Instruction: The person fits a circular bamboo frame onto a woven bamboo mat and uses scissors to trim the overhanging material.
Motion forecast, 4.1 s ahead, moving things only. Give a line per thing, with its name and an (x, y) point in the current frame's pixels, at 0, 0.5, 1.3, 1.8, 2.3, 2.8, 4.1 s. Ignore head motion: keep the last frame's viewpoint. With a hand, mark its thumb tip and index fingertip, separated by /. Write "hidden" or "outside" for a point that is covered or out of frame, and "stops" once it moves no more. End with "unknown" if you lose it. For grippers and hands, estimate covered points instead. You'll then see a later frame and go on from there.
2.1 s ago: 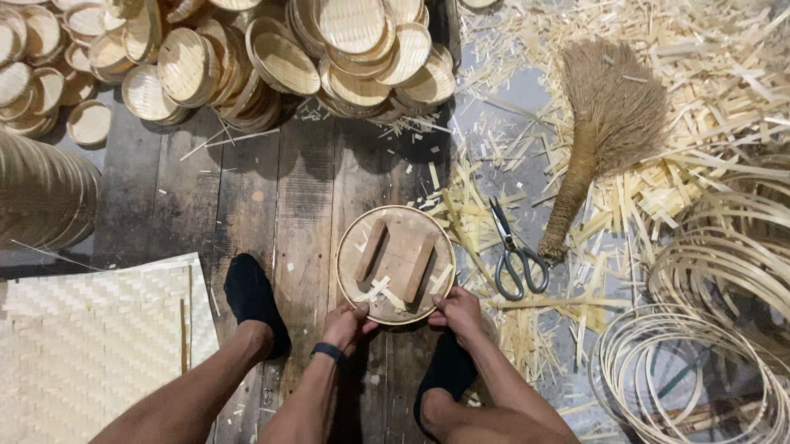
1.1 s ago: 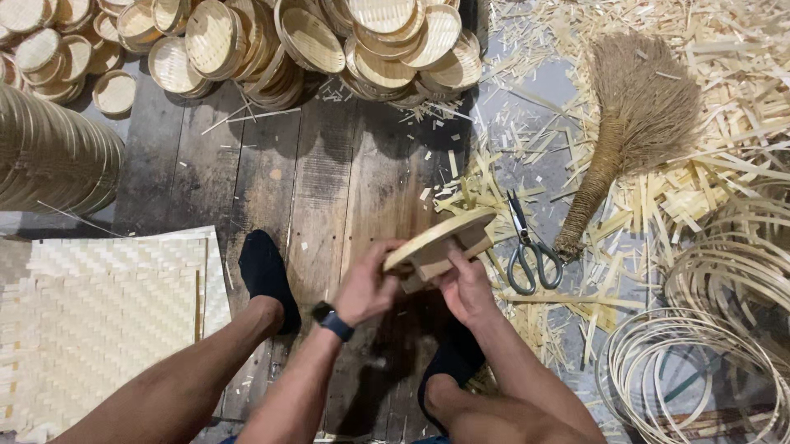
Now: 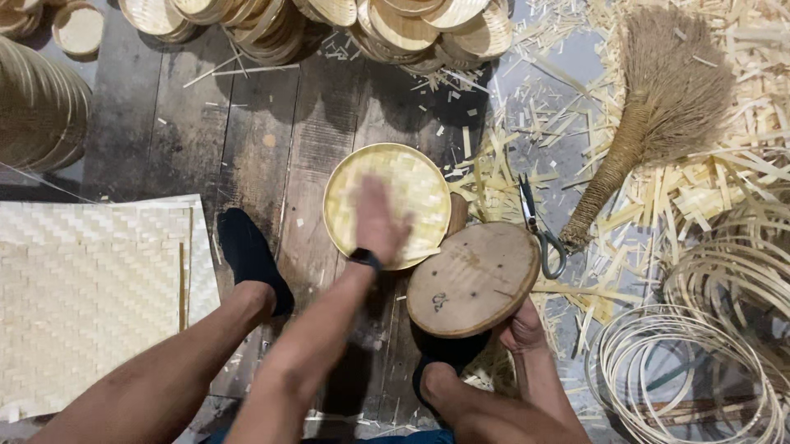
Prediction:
round wooden mold with two handles: (473, 279) (475, 284) (454, 243) (433, 237) (398, 221) (398, 221) hidden
round woven bamboo tray: (388, 206) (362, 171) (153, 118) (133, 104) stops
woven bamboo mat: (86, 323) (86, 323) (86, 323) (86, 323) (37, 347) outside (400, 223)
left hand: (410, 212)/(380, 177) (371, 250)/(377, 220) (189, 171)/(178, 153) (184, 262)/(131, 251) (133, 281)/(127, 283) (172, 289)/(169, 266) (334, 226)/(325, 224)
right hand: (507, 293)/(492, 267) (511, 298)/(498, 273) (487, 260)/(476, 240) (474, 263)/(466, 252) (424, 272)/(412, 279) (464, 265)/(454, 271) (452, 249)/(465, 242)

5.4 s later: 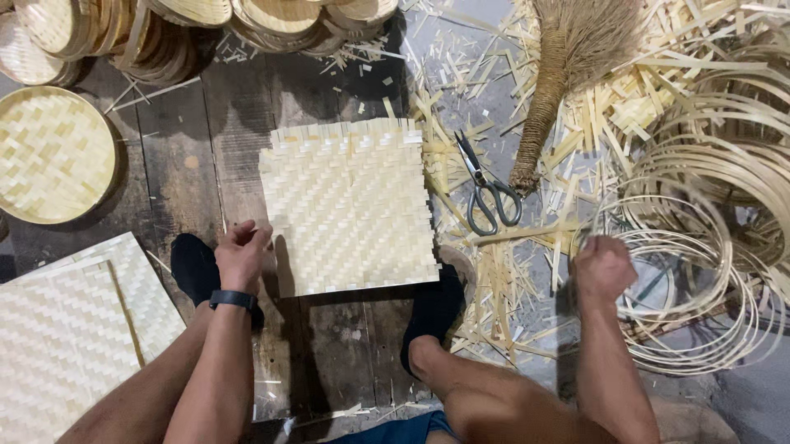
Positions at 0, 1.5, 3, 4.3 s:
thin bamboo hoop: (654, 244) (386, 157) (370, 207) (352, 205)
left hand: (265, 227)/(250, 224) (305, 178)/(321, 198) (277, 196)/(272, 192) (288, 220)/(281, 211)
right hand: (595, 235)/(594, 239) (501, 167)/(500, 153) (455, 190)/(460, 167) (416, 191)/(420, 188)

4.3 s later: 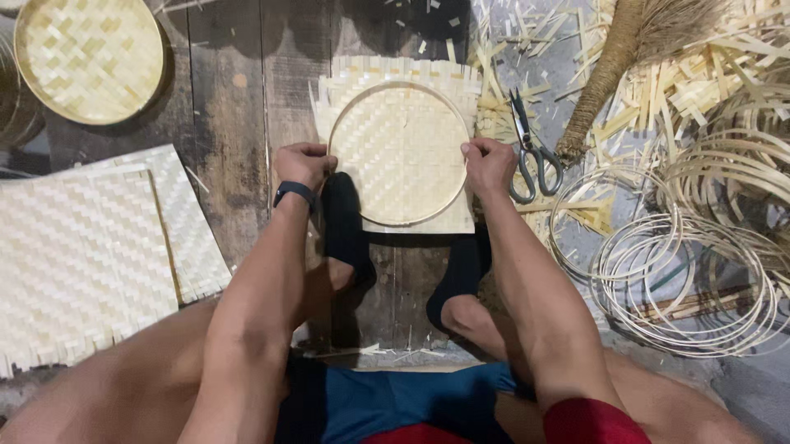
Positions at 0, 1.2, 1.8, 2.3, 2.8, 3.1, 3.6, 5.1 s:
thin bamboo hoop: (399, 153) (401, 146) (398, 151) (403, 151) (403, 153) (399, 161) (396, 161) (390, 137)
left hand: (332, 160)/(326, 151) (396, 84)/(396, 69) (390, 83)/(388, 72) (390, 79)/(391, 75) (401, 83)/(397, 84) (399, 80)/(389, 98) (364, 85)/(353, 103) (293, 133)/(305, 127)
right hand: (466, 145)/(470, 144) (364, 216)/(373, 162) (365, 225)/(371, 173) (362, 212)/(370, 171) (422, 106)/(423, 85) (423, 100)/(421, 111) (443, 101)/(444, 126) (472, 147)/(467, 145)

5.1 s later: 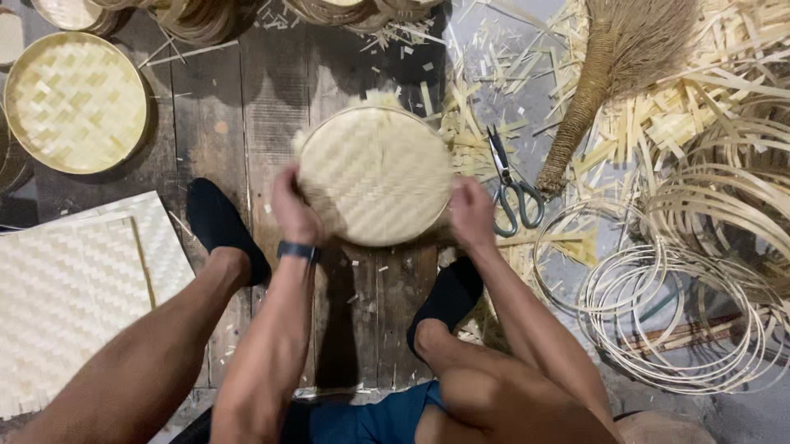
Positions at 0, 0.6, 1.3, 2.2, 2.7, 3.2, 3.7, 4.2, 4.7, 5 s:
round wooden mold with two handles: hidden (386, 211) (368, 188) (398, 192) (398, 195) (400, 199) (400, 204) (395, 206) (389, 207) (383, 207)
woven bamboo mat: (375, 174) (389, 208) (370, 189) (401, 193) (401, 198) (401, 205) (399, 210) (393, 210) (385, 211) (378, 208)
thin bamboo hoop: (375, 176) (386, 213) (368, 189) (398, 193) (398, 197) (400, 200) (399, 205) (394, 207) (389, 207) (383, 207)
metal scissors: (510, 185) (510, 185) (503, 202) (473, 203) (478, 193) (467, 186) (464, 176) (458, 174) (453, 174) (464, 195)
left hand: (283, 173)/(295, 167) (360, 193)/(324, 183) (403, 188)/(335, 150) (428, 210)/(380, 160) (421, 228)/(391, 162) (414, 240)/(402, 166) (398, 248)/(410, 173) (427, 176)/(378, 162) (434, 200)/(401, 161) (424, 212)/(401, 165)
right hand: (453, 186)/(451, 182) (477, 207)/(472, 202) (502, 230)/(508, 223) (479, 219)/(494, 223) (491, 203)/(502, 190) (474, 202)/(496, 198) (492, 192)/(488, 180) (485, 190)/(485, 179) (465, 197)/(482, 184) (480, 200)/(487, 193)

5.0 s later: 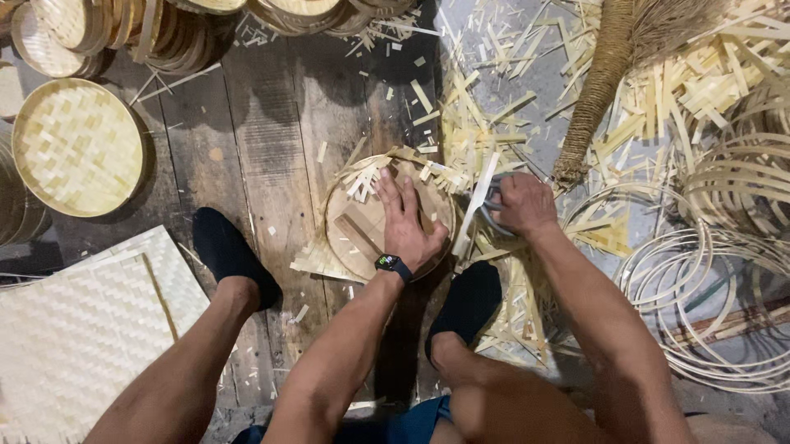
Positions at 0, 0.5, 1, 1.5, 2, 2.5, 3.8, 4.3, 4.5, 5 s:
metal scissors: (479, 195) (473, 186) (470, 175) (465, 175) (455, 169) (449, 163) (478, 182) (485, 183) (483, 186) (531, 149)
left hand: (435, 220)/(403, 173) (430, 226)/(389, 193) (426, 244)/(402, 201) (413, 256)/(410, 204) (411, 245)/(423, 206) (410, 248)/(428, 222) (419, 237)/(395, 207) (433, 231)/(405, 185) (436, 234)/(403, 187) (421, 249)/(397, 214)
right hand: (499, 196)/(507, 187) (492, 205)/(499, 187) (497, 184)/(498, 171) (485, 180)/(486, 172) (492, 170)/(492, 159) (475, 177)/(489, 168) (500, 183)/(509, 175) (504, 190)/(507, 184) (495, 197)/(502, 175) (525, 179)/(548, 164)

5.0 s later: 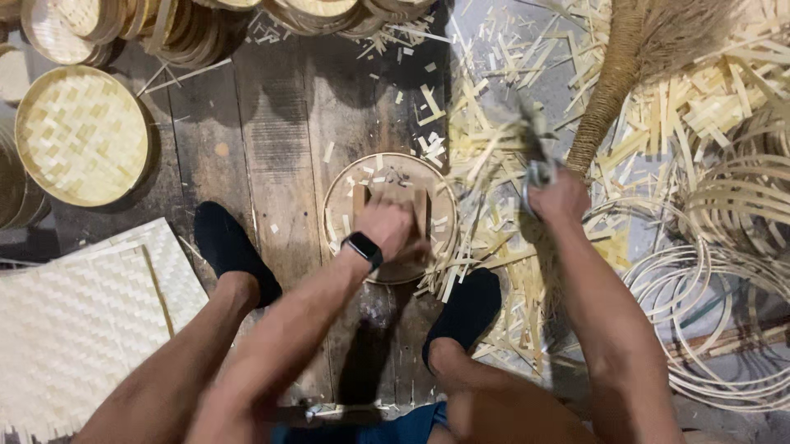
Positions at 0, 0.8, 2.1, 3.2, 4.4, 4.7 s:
round wooden mold with two handles: (390, 218) (390, 218) (392, 223) (400, 214) (456, 246) (427, 203)
thin bamboo hoop: (390, 218) (390, 218) (392, 223) (400, 214) (328, 173) (326, 185)
metal scissors: (536, 154) (544, 177) stops
left hand: (425, 248)/(401, 213) (454, 222)/(472, 207) (360, 151)/(350, 161) (360, 250)/(363, 249) (250, 156)/(262, 150) (232, 150)/(251, 153)
right hand: (529, 183)/(552, 169) (550, 153)/(549, 148) (447, 248)/(465, 244) (450, 242)/(454, 249) (500, 261)/(489, 226) (442, 226)/(437, 207)

